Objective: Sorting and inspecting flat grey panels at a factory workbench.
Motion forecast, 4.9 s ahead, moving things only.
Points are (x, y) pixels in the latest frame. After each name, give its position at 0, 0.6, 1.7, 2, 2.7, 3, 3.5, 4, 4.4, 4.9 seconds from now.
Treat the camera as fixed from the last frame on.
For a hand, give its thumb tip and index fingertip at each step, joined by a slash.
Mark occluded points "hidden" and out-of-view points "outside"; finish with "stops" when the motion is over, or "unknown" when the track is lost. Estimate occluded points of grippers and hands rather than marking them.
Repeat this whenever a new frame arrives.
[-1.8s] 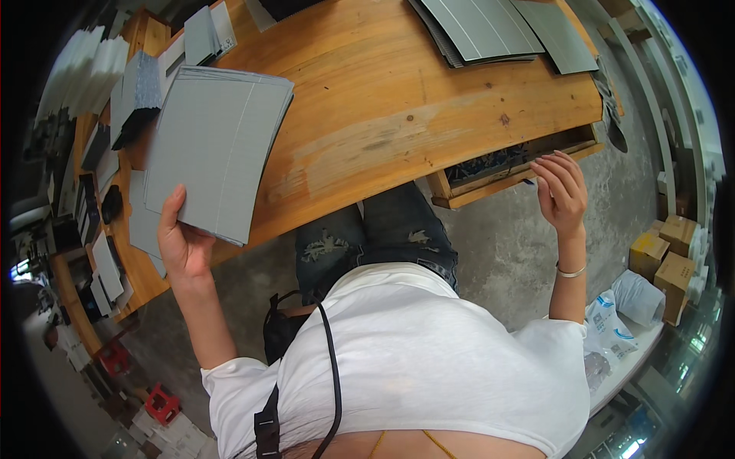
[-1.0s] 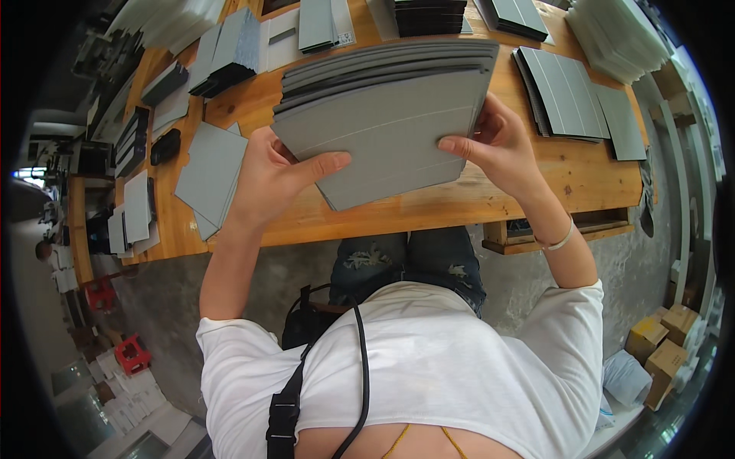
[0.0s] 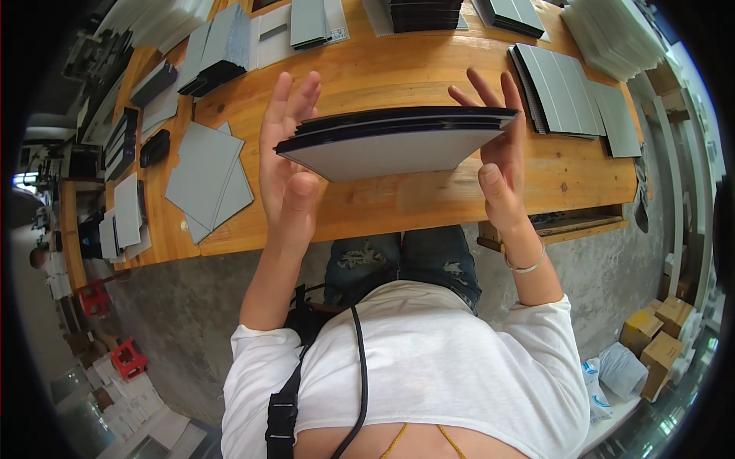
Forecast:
stack of grey panels with blue edges: (396, 140) (389, 137) (382, 147) (379, 149) (378, 145) (377, 148) (378, 143) (424, 154) (385, 126) (383, 155)
left hand: (320, 184)/(286, 77) (283, 115)/(330, 106) (302, 123)/(305, 71) (302, 124)/(296, 74) (304, 118)/(322, 79) (296, 110)/(326, 70) (379, 172)/(321, 22) (388, 164)/(389, 133) (347, 162)/(311, 108) (350, 168)/(329, 134)
right hand: (488, 167)/(504, 77) (494, 105)/(460, 68) (479, 107)/(449, 68) (482, 104)/(451, 68) (466, 91)/(433, 85) (467, 94)/(426, 98) (473, 99)/(447, 120) (433, 196)/(463, 98) (431, 185)/(450, 126) (437, 173)/(443, 142)

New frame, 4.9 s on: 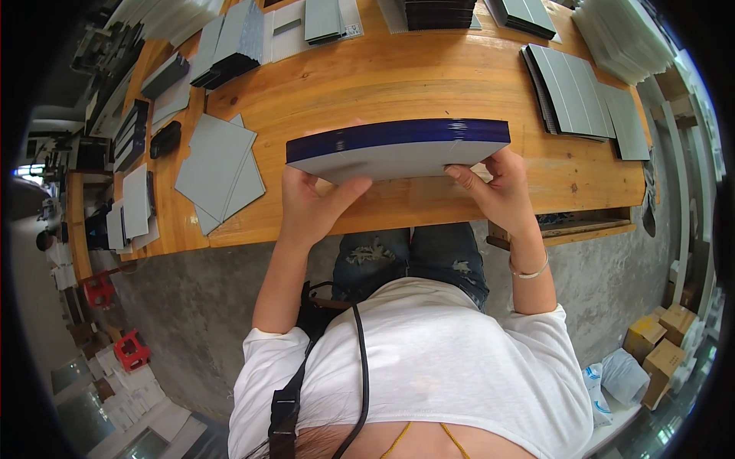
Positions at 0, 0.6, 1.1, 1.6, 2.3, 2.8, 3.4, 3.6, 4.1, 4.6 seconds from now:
stack of grey panels with blue edges: (397, 149) (395, 148) (393, 147) (393, 145) (391, 146) (403, 152) (401, 157) (401, 153) (407, 219) (412, 230)
left hand: (365, 161)/(344, 127) (320, 114)/(339, 90) (332, 125)/(348, 91) (329, 122)/(351, 88) (351, 156)/(355, 106) (380, 181)/(372, 149) (379, 182)/(375, 161) (382, 185)/(379, 161) (392, 257)/(389, 225) (404, 259)/(405, 240)
right hand: (450, 169)/(457, 139) (497, 114)/(459, 87) (498, 109)/(453, 91) (494, 102)/(444, 93) (489, 105)/(455, 121) (452, 180)/(454, 117) (441, 171)/(443, 153) (443, 176)/(443, 155) (452, 262)/(445, 229) (462, 285)/(430, 270)

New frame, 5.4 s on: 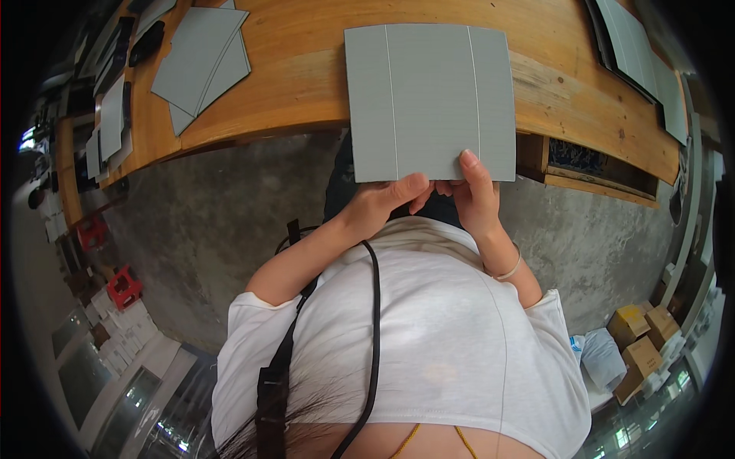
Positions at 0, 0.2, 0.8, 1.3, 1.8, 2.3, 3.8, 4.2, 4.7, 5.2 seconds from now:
stack of grey panels with blue edges: (431, 103) (428, 105) (427, 105) (428, 105) (427, 105) (428, 105) (411, 115) (387, 95) (375, 96) (372, 83)
left hand: (428, 190)/(442, 192) (428, 162)/(428, 185) (426, 169)/(420, 192) (419, 173)/(434, 185) (425, 166)/(420, 191) (420, 166)/(432, 186) (369, 232)/(391, 191) (371, 191)/(391, 147) (364, 147)/(372, 127) (352, 139)/(342, 113)
right hand: (464, 155)/(445, 160) (463, 158)/(447, 155) (456, 158)/(440, 161) (456, 155)/(439, 168) (453, 156)/(435, 163) (467, 157)/(438, 172) (500, 87)/(458, 97) (437, 36)/(426, 53) (433, 44)/(465, 10) (438, 49)/outside

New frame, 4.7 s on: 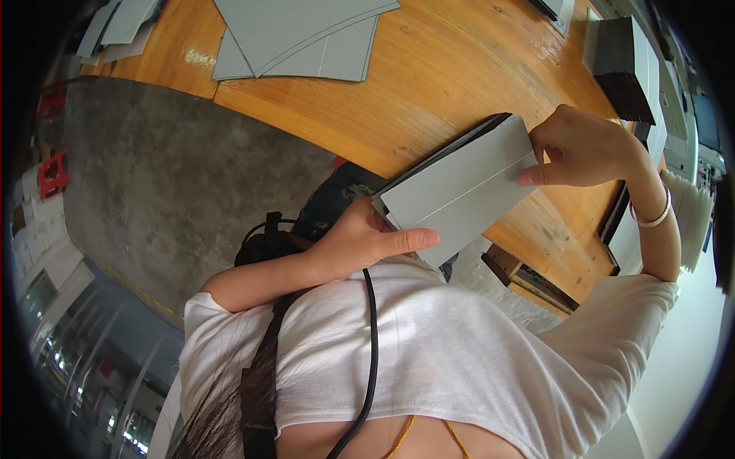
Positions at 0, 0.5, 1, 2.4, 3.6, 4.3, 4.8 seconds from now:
stack of grey panels with blue edges: (456, 187) (477, 191) (523, 180) (534, 201) (534, 206) (533, 205) (492, 165)
translucent ribbed plastic sheet: hidden hidden hidden hidden hidden (715, 238) (571, 116)
left hand: (437, 241)/(435, 208) (439, 237)/(431, 195) (446, 167)/(473, 136) (503, 205)/(572, 140) (486, 200)/(515, 175) (486, 195)/(498, 172) (468, 194)/(451, 122)
right hand: (525, 182)/(558, 165) (524, 188)/(524, 113) (532, 212)/(558, 177) (560, 194)/(554, 187) (660, 281)/(664, 284) unknown

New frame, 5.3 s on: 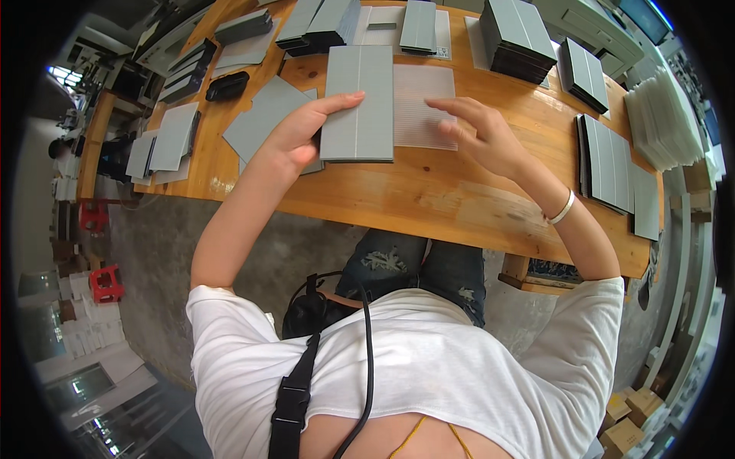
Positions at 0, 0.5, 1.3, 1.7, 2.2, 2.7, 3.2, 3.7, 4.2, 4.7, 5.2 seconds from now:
stack of grey panels with blue edges: (358, 103) (388, 95) (383, 96) (402, 97) (424, 98) (429, 95) (434, 99) stops
translucent ribbed plastic sheet: (418, 106) (430, 123) (430, 123) (430, 123) (376, 107) (374, 108) (338, 111) stops
grey panel with a notched edge: (264, 118) (264, 118) (264, 118) (264, 118) (264, 118) (264, 118) (284, 124) (298, 141) (308, 174) (315, 187) (317, 197)
grey panel with white lines: hidden hidden hidden hidden hidden hidden (298, 147) (241, 133) (245, 205) stops
left hand: (361, 93)/(367, 98) (371, 76)/(374, 88) (342, 121)/(351, 98) (347, 121)/(352, 93) (376, 143)/(362, 89) (372, 138)/(367, 92) (262, 152)/(254, 122) (275, 172)/(265, 148) (270, 226)/(279, 240) (292, 227)/(301, 223) (300, 240)/(305, 228)
right hand: (444, 129)/(433, 106) (410, 87)/(406, 96) (399, 86)/(405, 95) (419, 89)/(423, 99) (443, 92)/(444, 103) (453, 82)/(453, 91) (369, 112)/(362, 104) (319, 136)/(326, 101) (346, 171)/(333, 139) (361, 239)/(366, 238) (344, 234)/(341, 245)

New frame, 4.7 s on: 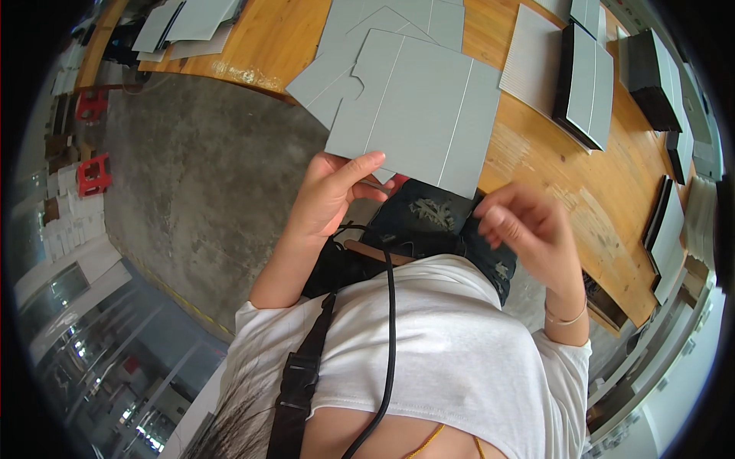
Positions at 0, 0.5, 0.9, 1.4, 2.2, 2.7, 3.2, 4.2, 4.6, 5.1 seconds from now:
grey panel with a notched edge: (416, 111) (416, 125) (421, 131) (418, 127) (385, 118) (379, 116) (374, 113) (372, 115) (376, 109) (369, 109)
narrow grey half panel: hidden hidden hidden hidden (457, 132) (461, 143) (583, 134) (588, 85) stops
grey panel with white lines: (319, 85) (319, 85) (319, 85) (319, 85) (319, 85) (319, 85) (319, 85) (319, 85) (443, 125) (441, 128)
left hand: (378, 157)/(385, 151) (384, 177)/(388, 160) (399, 176)/(396, 156) (402, 180)/(396, 155) (400, 177)/(399, 157) (378, 154)/(384, 146) (370, 148)/(376, 138) (370, 163)/(367, 139) (378, 154)/(380, 134) (374, 152)/(374, 134)
right hand: (489, 215)/(484, 211) (447, 189)/(433, 198) (429, 189)/(413, 191) (424, 187)/(415, 186) (420, 188)/(412, 185) (456, 208)/(441, 206) (608, 227)/(619, 207) (609, 49)/(607, 43) (608, 52)/(607, 44) (423, 237)/(428, 230)

